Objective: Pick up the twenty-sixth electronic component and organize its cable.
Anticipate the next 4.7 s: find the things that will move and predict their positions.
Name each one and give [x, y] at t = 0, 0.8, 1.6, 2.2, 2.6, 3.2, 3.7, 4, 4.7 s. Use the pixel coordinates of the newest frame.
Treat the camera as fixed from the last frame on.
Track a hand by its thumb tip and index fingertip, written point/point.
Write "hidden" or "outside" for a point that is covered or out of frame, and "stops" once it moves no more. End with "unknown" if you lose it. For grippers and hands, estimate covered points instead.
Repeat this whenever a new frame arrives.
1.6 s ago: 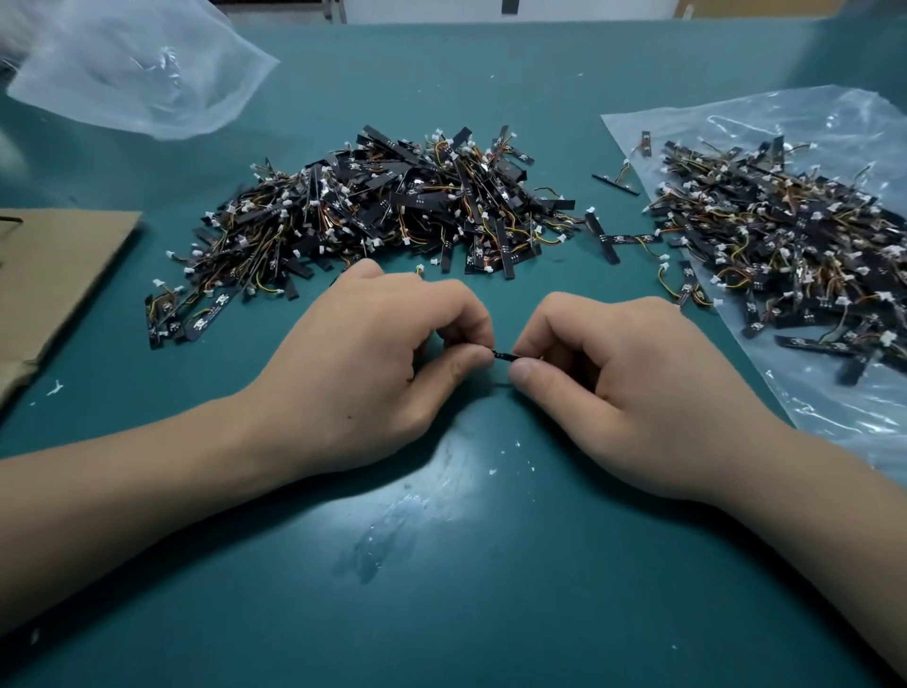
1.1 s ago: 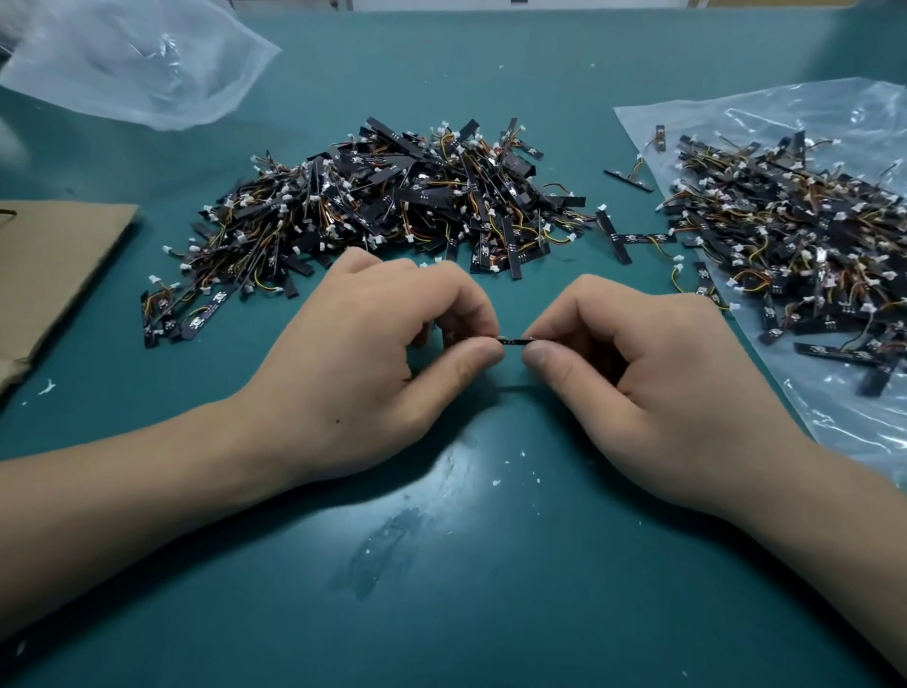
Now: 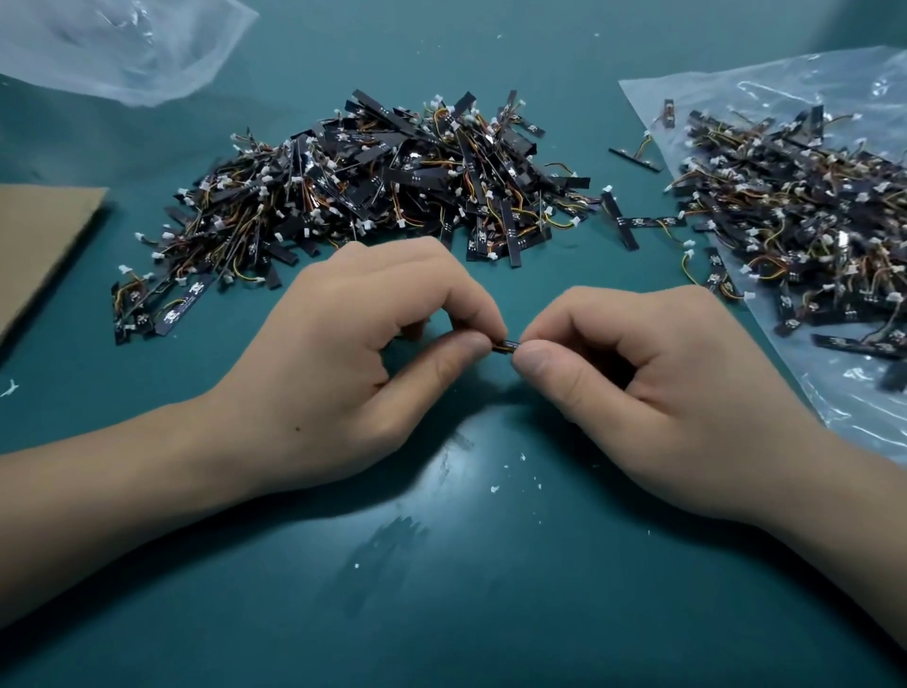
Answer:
black circuit strip with cable and white connector: [505, 346] [506, 367] [499, 365] [495, 368] [491, 358] [494, 368] [496, 366] [490, 370] [486, 375]
left hand: [477, 328]/[487, 333] [490, 353]/[493, 360] [470, 340]/[481, 362] [479, 353]/[488, 385] [465, 369]/[460, 378] [460, 375]/[458, 382] [464, 375]/[467, 384] [459, 380]/[462, 387] [454, 380]/[451, 392]
right hand: [518, 350]/[521, 367] [516, 369]/[542, 396] [522, 373]/[534, 389] [513, 374]/[519, 385] [517, 366]/[525, 382] [516, 375]/[516, 397] [514, 377]/[515, 399] stops

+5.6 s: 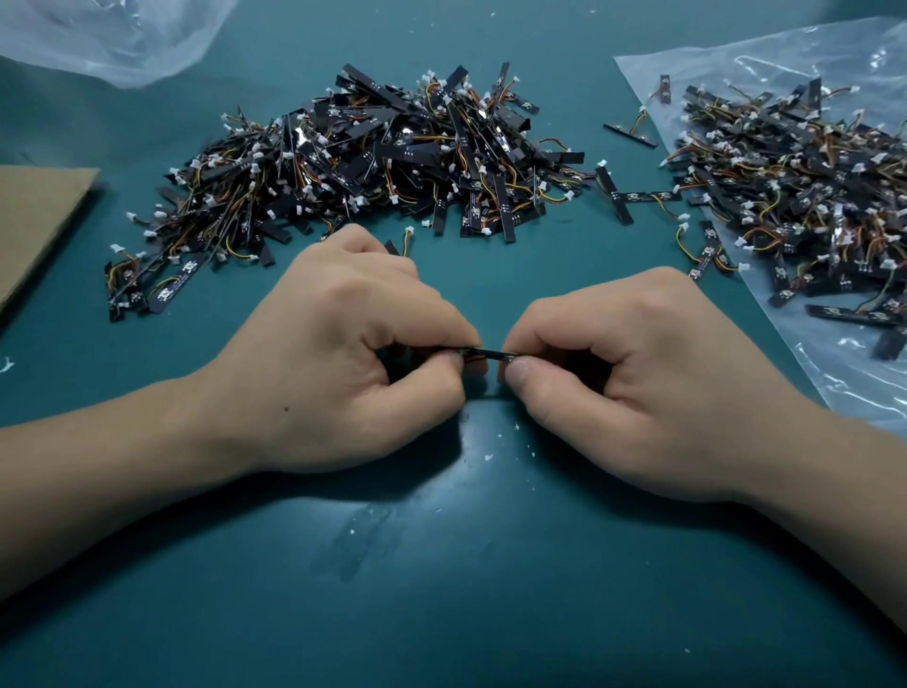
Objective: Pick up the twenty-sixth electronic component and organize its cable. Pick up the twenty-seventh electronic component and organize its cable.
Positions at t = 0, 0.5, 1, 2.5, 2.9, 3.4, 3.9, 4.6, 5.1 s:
black circuit strip with cable and white connector: [483, 353] [489, 355] [535, 258] hidden hidden hidden hidden hidden hidden
black circuit strip with cable and white connector: hidden hidden [360, 298] [435, 311] [502, 275] [501, 338] [491, 347] [495, 351] [491, 360]
black circuit strip with cable and white connector: hidden hidden [404, 276] [470, 268] [485, 262] stops
left hand: [451, 345]/[441, 363] [454, 338]/[445, 350] [423, 300]/[453, 231] [412, 305]/[459, 300] [434, 272]/[488, 217] [482, 313]/[493, 304] [462, 354]/[447, 366] [473, 369]/[441, 394] [459, 379]/[430, 398]
right hand: [515, 363]/[522, 387] [525, 368]/[564, 387] [551, 293]/[627, 362] [482, 364]/[526, 389] [496, 327]/[545, 356] [505, 321]/[508, 351] [505, 332]/[502, 363] [511, 350]/[493, 383] [507, 362]/[496, 396]

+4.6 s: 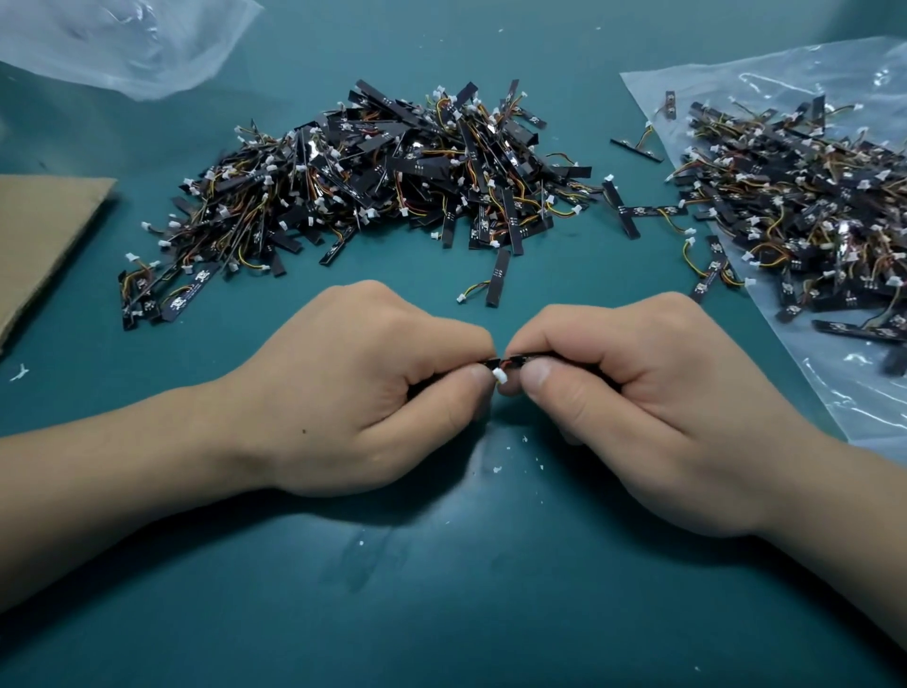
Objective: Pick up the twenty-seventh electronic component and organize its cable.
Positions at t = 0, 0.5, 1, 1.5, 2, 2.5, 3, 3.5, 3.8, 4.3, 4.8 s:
black circuit strip with cable and white connector: [505, 362] [500, 370] [494, 384] [493, 378] [492, 376] [494, 378] [500, 386] [500, 383] [846, 110] hidden hidden
left hand: [483, 379]/[450, 404] [469, 389]/[440, 407] [459, 398]/[435, 414] [460, 392]/[430, 415] [471, 381]/[431, 411] [471, 391]/[436, 408] [469, 392]/[425, 412] [468, 362]/[449, 383] [448, 321]/[459, 273] [489, 334]/[487, 331] [469, 322]/[497, 301]
right hand: [521, 361]/[503, 394] [517, 373]/[506, 407] [514, 389]/[513, 417] [514, 380]/[516, 410] [514, 376]/[524, 405] [516, 380]/[528, 409] [527, 390]/[563, 412] [524, 382]/[602, 417] [579, 268]/[575, 176] [519, 342]/[495, 305] [521, 347]/[513, 292]

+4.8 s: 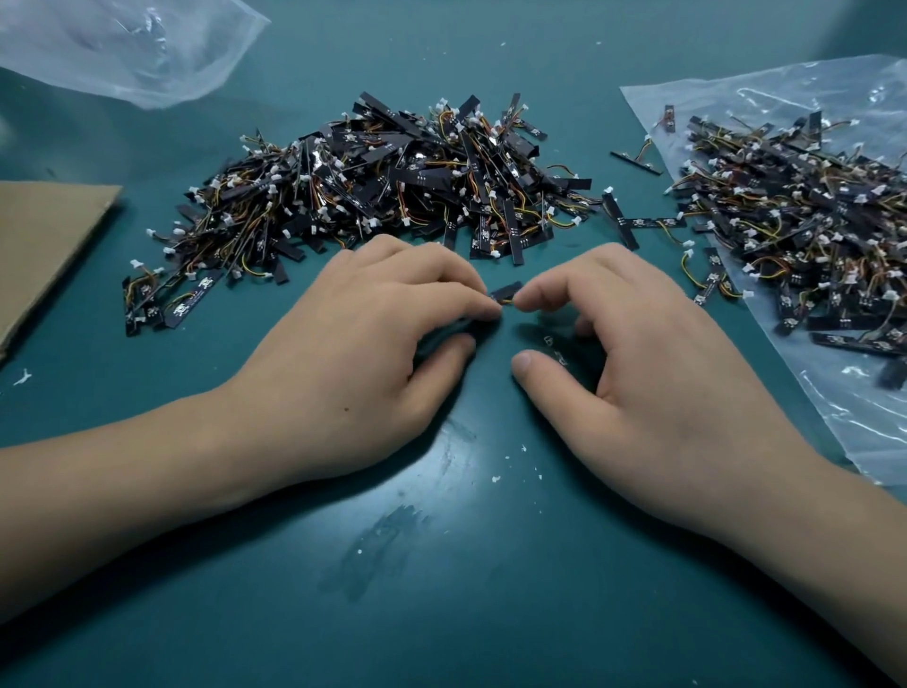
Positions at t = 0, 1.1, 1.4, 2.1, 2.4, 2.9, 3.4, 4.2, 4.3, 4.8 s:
black circuit strip with cable and white connector: [502, 295] [514, 357] [508, 335] [512, 353] [510, 356] [507, 353] [504, 358] [513, 352] [517, 349] [565, 290]
left hand: [471, 334]/[499, 313] [495, 351]/[493, 352] [495, 337]/[496, 340] [492, 341]/[486, 368] [495, 348]/[481, 373] [487, 345]/[479, 371] [481, 342]/[473, 373] [484, 334]/[488, 354] [485, 330]/[489, 350] [470, 335]/[474, 270]
right hand: [523, 360]/[515, 304] [527, 322]/[543, 297] [519, 339]/[538, 380] [524, 358]/[533, 393] [522, 359]/[534, 393] [521, 356]/[527, 389] [517, 359]/[543, 398] [523, 363]/[545, 406] [526, 364]/[544, 410] [578, 279]/[602, 179]

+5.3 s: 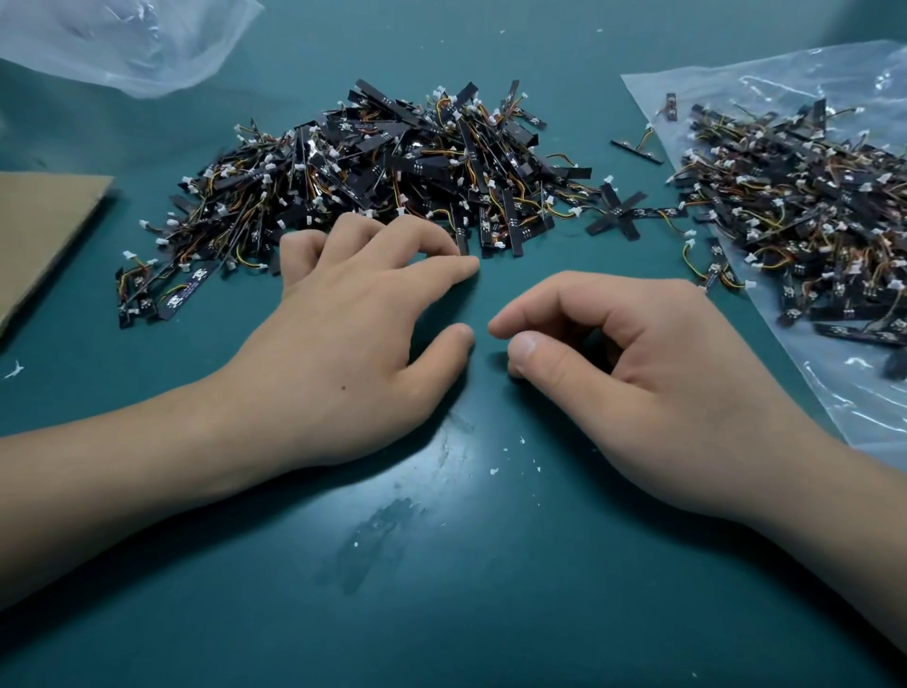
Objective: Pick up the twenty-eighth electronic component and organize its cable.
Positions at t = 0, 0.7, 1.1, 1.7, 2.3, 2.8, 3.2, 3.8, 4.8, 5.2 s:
black circuit strip with cable and white connector: hidden [498, 347] [510, 318] [508, 347] [513, 352] [512, 350] [512, 353] [513, 347] [506, 346] [504, 336]
left hand: [472, 322]/[482, 272] [477, 294]/[484, 320] [459, 319]/[477, 343] [479, 327]/[479, 310] [484, 320]/[491, 323] [491, 337]/[505, 339] [492, 343]/[500, 347] [492, 342]/[501, 342] [482, 343]/[488, 346] [481, 338]/[488, 341]
right hand: [515, 344]/[497, 344] [508, 344]/[495, 340] [513, 334]/[510, 342] [503, 359]/[499, 369] [510, 360]/[528, 392] [510, 360]/[534, 389] [512, 362]/[541, 397] [515, 352]/[529, 387] [510, 350]/[521, 388] [510, 340]/[509, 357]

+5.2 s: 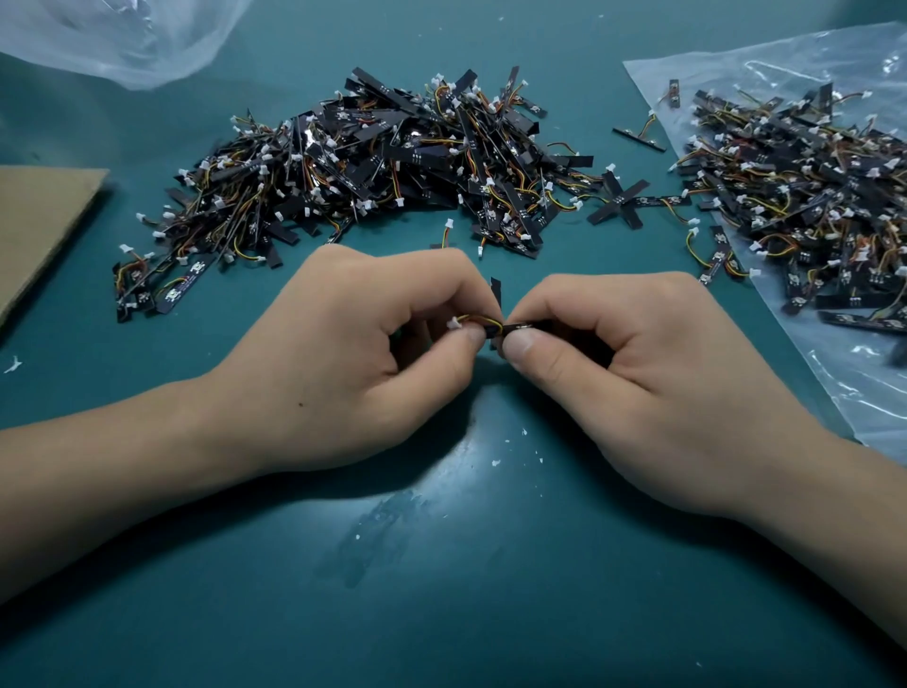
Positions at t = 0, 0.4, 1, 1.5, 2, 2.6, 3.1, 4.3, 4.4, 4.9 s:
black circuit strip with cable and white connector: [506, 329] [505, 316] [512, 331] [509, 331] [514, 335] [629, 221] [603, 219] stops
black circuit strip with cable and white connector: [496, 311] [496, 311] [496, 311] [496, 311] [496, 311] [496, 311] [495, 320] [505, 332] stops
left hand: [482, 331]/[489, 334] [478, 308]/[485, 319] [486, 326]/[495, 326] [479, 321]/[483, 323] [487, 315]/[496, 306] [483, 320]/[498, 269] [477, 295]/[480, 289] [481, 298]/[476, 311] [482, 303]/[476, 313] [486, 314]/[475, 324]
right hand: [512, 332]/[511, 350] [517, 322]/[523, 358] [537, 325]/[554, 378] [524, 332]/[585, 386] [531, 343]/[573, 395] [562, 273]/[529, 326] [482, 369]/[516, 344] [498, 340]/[560, 389] stops

